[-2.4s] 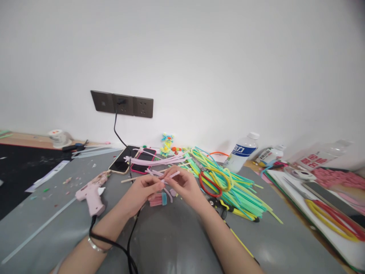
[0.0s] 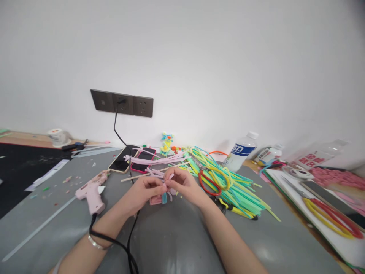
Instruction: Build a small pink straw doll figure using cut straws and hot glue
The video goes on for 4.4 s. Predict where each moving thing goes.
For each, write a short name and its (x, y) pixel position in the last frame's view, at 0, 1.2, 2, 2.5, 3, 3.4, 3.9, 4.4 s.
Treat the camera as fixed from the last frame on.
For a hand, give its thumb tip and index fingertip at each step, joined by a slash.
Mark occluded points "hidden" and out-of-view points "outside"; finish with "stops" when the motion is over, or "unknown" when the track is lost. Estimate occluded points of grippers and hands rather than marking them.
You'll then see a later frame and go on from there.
small twisted pink pipe-cleaner piece: (165, 185) (159, 178) (165, 189) (167, 192) (163, 182) (161, 179) stops
left hand: (168, 188)/(163, 195) (162, 178)/(155, 185) (167, 185)/(163, 195) (169, 196)/(165, 200) (166, 184)/(158, 194) (164, 180)/(162, 188) (162, 176)/(164, 180) (164, 181)/(163, 179)
right hand: (165, 182)/(167, 183) (160, 184)/(161, 185) (166, 187)/(165, 189) (166, 190)/(164, 191) (166, 181)/(163, 185) (159, 185)/(161, 186) (166, 177)/(164, 179) (164, 178)/(163, 181)

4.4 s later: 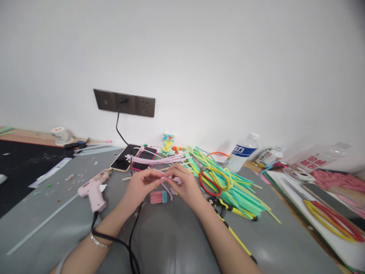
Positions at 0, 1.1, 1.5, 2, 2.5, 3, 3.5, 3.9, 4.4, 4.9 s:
long pink pipe cleaner: hidden (165, 184) (170, 170) (175, 173) (185, 167) (186, 168) (186, 173) (187, 178) (187, 169) (190, 173)
left hand: (166, 181)/(164, 178) (158, 173)/(157, 176) (160, 175)/(159, 175) (158, 182)/(158, 184) (161, 178)/(161, 174) (161, 178)/(163, 176) (162, 176)/(160, 181) (161, 176)/(161, 178) (163, 180)/(163, 183) (161, 178)/(160, 177)
right hand: (165, 177)/(164, 180) (167, 187)/(168, 189) (174, 179)/(176, 180) (172, 173)/(174, 175) (170, 168)/(174, 172) (168, 171)/(172, 174) (169, 172)/(172, 173) (167, 176)/(169, 178) (166, 178)/(171, 175) (168, 174)/(172, 176)

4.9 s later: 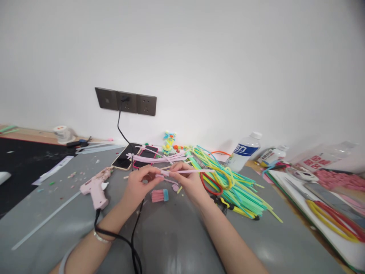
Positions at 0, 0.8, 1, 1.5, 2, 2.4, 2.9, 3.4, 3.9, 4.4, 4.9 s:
small twisted pink pipe-cleaner piece: (164, 174) (162, 177) (162, 176) (164, 177) (163, 179) (164, 181) (166, 186) (166, 181) (165, 173) (166, 185) (169, 190)
long pink pipe cleaner: (191, 171) (188, 174) (188, 173) (193, 182) (192, 184) (193, 182) (191, 176) (190, 171) (190, 170) (181, 175) (183, 175)
left hand: (163, 176)/(161, 175) (163, 178)/(163, 176) (162, 176)/(164, 175) (163, 175)/(165, 175) (164, 176)/(164, 176) (164, 176)/(164, 177) (168, 183)/(167, 182) (167, 180)/(163, 179) (163, 174)/(165, 178) (169, 183)/(164, 192) (172, 190)/(167, 196)
right hand: (170, 172)/(174, 174) (165, 176)/(170, 178) (166, 175)/(169, 177) (168, 178)/(168, 181) (168, 180)/(169, 183) (169, 180)/(169, 183) (169, 188)/(169, 190) (170, 183)/(172, 183) (168, 176)/(170, 178) (168, 189)/(169, 182) (172, 191)/(173, 186)

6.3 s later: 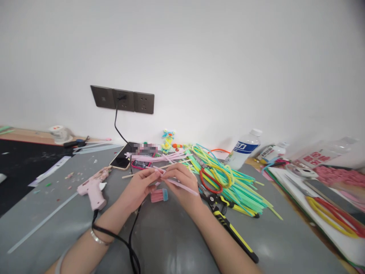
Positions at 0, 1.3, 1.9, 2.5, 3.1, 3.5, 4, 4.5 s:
small twisted pink pipe-cleaner piece: (160, 174) (167, 185) (164, 185) (165, 181) (166, 176) (163, 174) stops
long pink pipe cleaner: (181, 185) (180, 175) (173, 173) (178, 170) (180, 169) (179, 183) (174, 195) (171, 186)
left hand: (161, 172)/(162, 174) (170, 186)/(164, 193) (166, 185)/(159, 191) (165, 181)/(165, 185) (163, 180)/(162, 184) (163, 174)/(164, 177) (164, 173)/(163, 179) (163, 174)/(159, 183)
right hand: (164, 177)/(162, 180) (168, 190)/(170, 182) (164, 185)/(167, 183) (165, 179)/(170, 178) (167, 175)/(171, 173) (169, 177)/(166, 180) (166, 183)/(159, 186) (165, 181)/(162, 185)

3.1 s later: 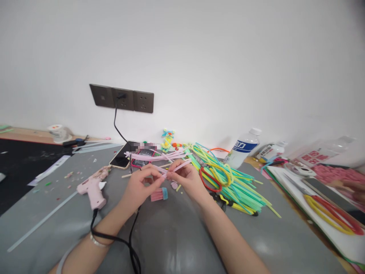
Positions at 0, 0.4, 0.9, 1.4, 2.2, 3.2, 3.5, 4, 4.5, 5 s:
small twisted pink pipe-cleaner piece: (165, 175) (162, 173) (162, 173) (160, 173) (165, 185) (166, 179) (168, 186) (170, 196) (167, 196) (169, 188)
long pink pipe cleaner: (179, 167) (178, 182) (173, 193) (170, 185) (172, 174) (173, 171) (174, 175) (173, 185) (173, 186) (175, 181)
left hand: (163, 178)/(161, 182) (163, 172)/(163, 176) (163, 172)/(162, 178) (162, 172)/(158, 181) (167, 182)/(163, 192) (164, 179)/(163, 188) (167, 186)/(166, 194) (169, 195)/(169, 200) (169, 195)/(165, 197) (168, 184)/(166, 187)
right hand: (166, 173)/(170, 171) (168, 176)/(165, 178) (165, 182)/(158, 184) (164, 180)/(161, 184) (166, 184)/(168, 182) (168, 174)/(167, 179) (169, 182)/(170, 185) (172, 197)/(172, 188) (169, 193)/(170, 189) (172, 186)/(172, 186)

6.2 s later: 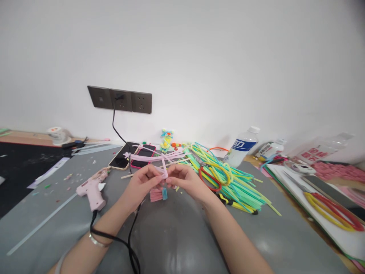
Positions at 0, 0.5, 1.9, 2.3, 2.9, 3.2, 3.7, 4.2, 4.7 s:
small twisted pink pipe-cleaner piece: (165, 177) (163, 179) (163, 179) (166, 182) (165, 182) (166, 184) (166, 182) (166, 185) (164, 174)
long pink pipe cleaner: (164, 167) (167, 169) (158, 172) (169, 172) (168, 171) (168, 174) (172, 173) (168, 173) (168, 168)
left hand: (164, 177)/(159, 180) (164, 176)/(161, 179) (167, 181)/(163, 185) (168, 185)/(165, 186) (164, 181)/(165, 184) (165, 182)/(166, 185) (164, 181)/(165, 182) (164, 183)/(167, 186) (166, 178)/(163, 177)
right hand: (165, 179)/(167, 178) (163, 179)/(166, 178) (162, 178)/(161, 177) (167, 178)/(167, 180) (165, 177)/(166, 177) (166, 180)/(163, 177) (168, 180)/(169, 178) (165, 180)/(167, 179) (163, 176)/(167, 170)

